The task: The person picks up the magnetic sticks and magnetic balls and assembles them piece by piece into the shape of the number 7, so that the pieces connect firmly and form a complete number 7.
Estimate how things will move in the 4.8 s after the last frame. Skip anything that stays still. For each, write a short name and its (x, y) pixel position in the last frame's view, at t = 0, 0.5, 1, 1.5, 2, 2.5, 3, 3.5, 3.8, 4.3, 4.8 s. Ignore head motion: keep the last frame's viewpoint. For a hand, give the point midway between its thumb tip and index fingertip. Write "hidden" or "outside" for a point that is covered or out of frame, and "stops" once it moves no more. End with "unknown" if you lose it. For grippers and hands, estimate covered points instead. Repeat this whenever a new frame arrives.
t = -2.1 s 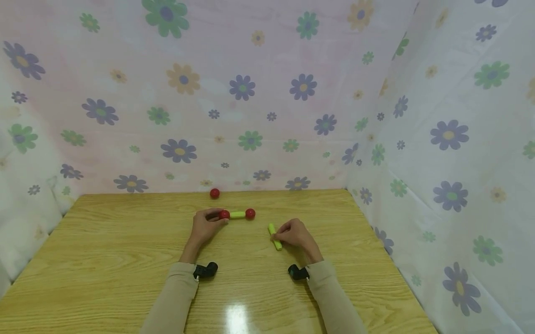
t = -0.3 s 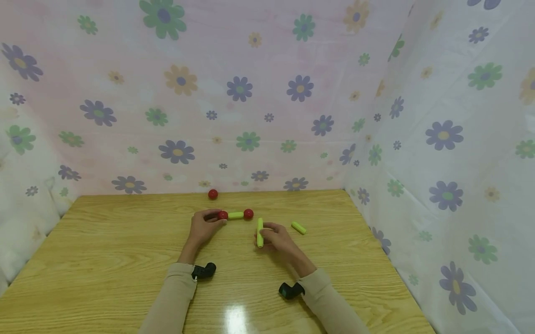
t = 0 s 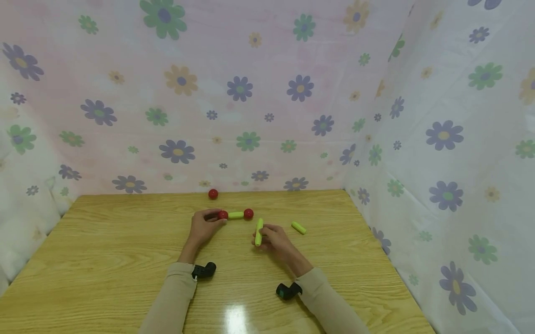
long yellow-green magnetic stick: (259, 232) (252, 233) (252, 233) (250, 233) stops

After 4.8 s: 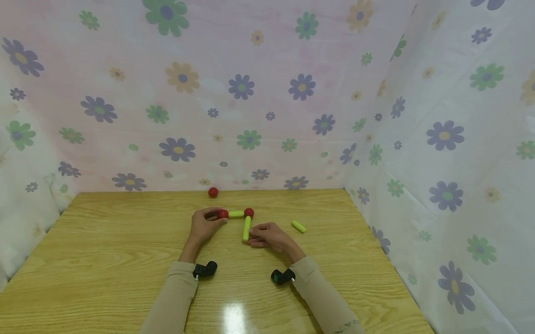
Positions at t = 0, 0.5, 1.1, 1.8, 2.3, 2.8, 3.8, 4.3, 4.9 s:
short yellow-green magnetic stick: (298, 226) (298, 226) (298, 226) (298, 226) (298, 226) (298, 226) (297, 227) (291, 231) (276, 235)
right hand: (253, 233) (255, 235) (262, 241) (280, 226) (298, 216) (304, 216) (302, 226) (295, 231) (279, 237)

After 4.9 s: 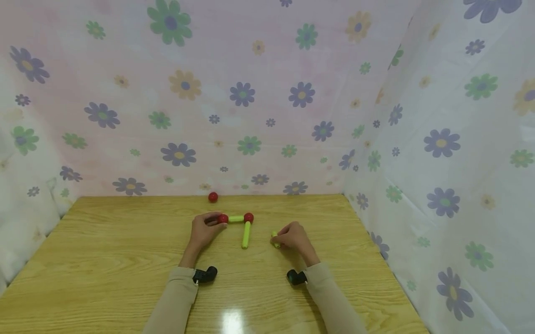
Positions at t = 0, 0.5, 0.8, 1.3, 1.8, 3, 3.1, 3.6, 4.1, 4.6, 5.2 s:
short yellow-green magnetic stick: (276, 239) (264, 246) (266, 246) (264, 249) (254, 255) (247, 257) (247, 258) (246, 258) (245, 255) stops
right hand: (278, 242) (268, 248) (270, 248) (268, 249) (256, 255) (248, 258) (248, 258) (247, 258) (247, 257) (248, 253) (247, 251)

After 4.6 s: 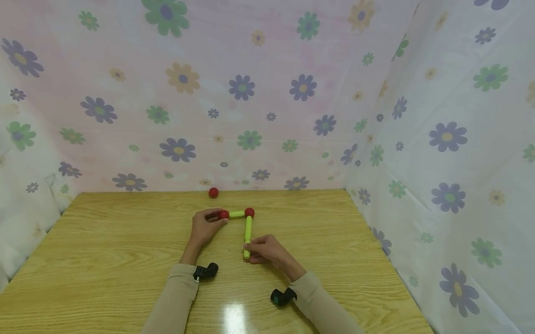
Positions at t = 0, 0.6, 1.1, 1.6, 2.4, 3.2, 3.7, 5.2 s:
red magnetic ball: (213, 193) (213, 193) (213, 193) (213, 193) (213, 193) (213, 192) (213, 192) (204, 203)
left hand: (229, 215) (228, 214) (227, 213) (221, 211) (210, 196) (217, 189) (218, 192) (209, 203)

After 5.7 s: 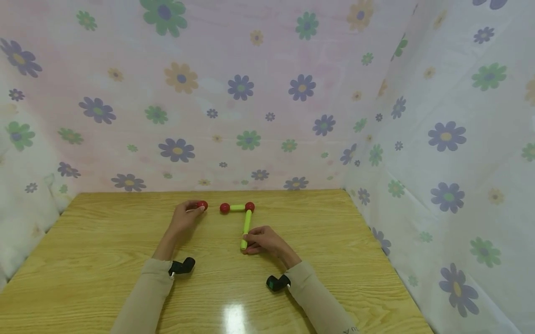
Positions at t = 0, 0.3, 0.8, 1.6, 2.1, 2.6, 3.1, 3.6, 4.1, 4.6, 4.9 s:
red magnetic ball: (203, 205) (207, 208) (213, 213) (221, 223) (229, 237) (236, 246) (238, 248) stops
left hand: (207, 205) (211, 207) (217, 213) (226, 224) (235, 237) (242, 247) stops

